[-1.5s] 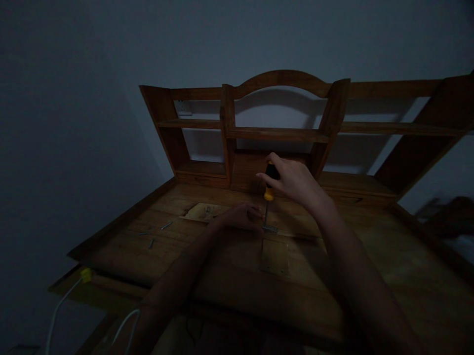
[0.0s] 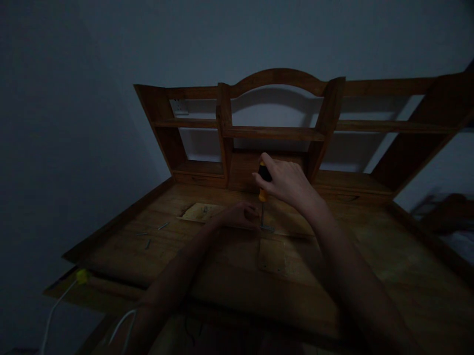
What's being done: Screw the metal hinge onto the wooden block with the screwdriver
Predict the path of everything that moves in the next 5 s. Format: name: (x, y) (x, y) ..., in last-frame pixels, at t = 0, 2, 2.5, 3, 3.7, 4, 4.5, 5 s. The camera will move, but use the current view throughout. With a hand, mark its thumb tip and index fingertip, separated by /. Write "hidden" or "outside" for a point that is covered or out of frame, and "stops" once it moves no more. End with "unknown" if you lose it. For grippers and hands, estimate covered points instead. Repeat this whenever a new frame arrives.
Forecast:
yellow and black screwdriver: (263, 190) (325, 191) (318, 193) (322, 196) (310, 201) (297, 212) (282, 217) (283, 217)
small metal screw: hidden hidden hidden (173, 219) (233, 216) (268, 214) hidden hidden
left hand: (260, 232)/(263, 221) (230, 202)/(234, 196) (161, 228)/(157, 228) (172, 210)/(169, 211) (269, 220)/(278, 207) (265, 214)/(272, 208) (269, 220)/(273, 215) (272, 223)/(276, 219)
right hand: (258, 174)/(262, 164) (342, 196)/(341, 202) (330, 204)/(328, 201) (328, 205)/(327, 201) (313, 212)/(311, 208) (285, 226)/(292, 218) (274, 233)/(281, 224) (275, 231)/(281, 223)

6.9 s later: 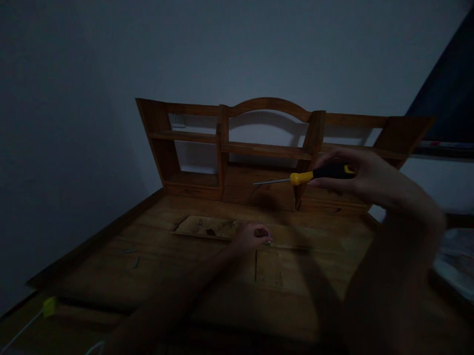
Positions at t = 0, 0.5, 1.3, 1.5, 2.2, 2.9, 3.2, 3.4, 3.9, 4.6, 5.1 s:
yellow and black screwdriver: (307, 177) (304, 201) (284, 204) (283, 203) (278, 202) (274, 201) (275, 203) (275, 203) (276, 204) (275, 206) (276, 208)
right hand: (314, 185)/(315, 170) (305, 200)/(311, 181) (283, 200)/(287, 187) (281, 199)/(288, 186) (270, 194)/(284, 184) (265, 192)/(278, 184) (269, 192)/(278, 185) (270, 193)/(275, 184) (268, 190)/(275, 183) stops

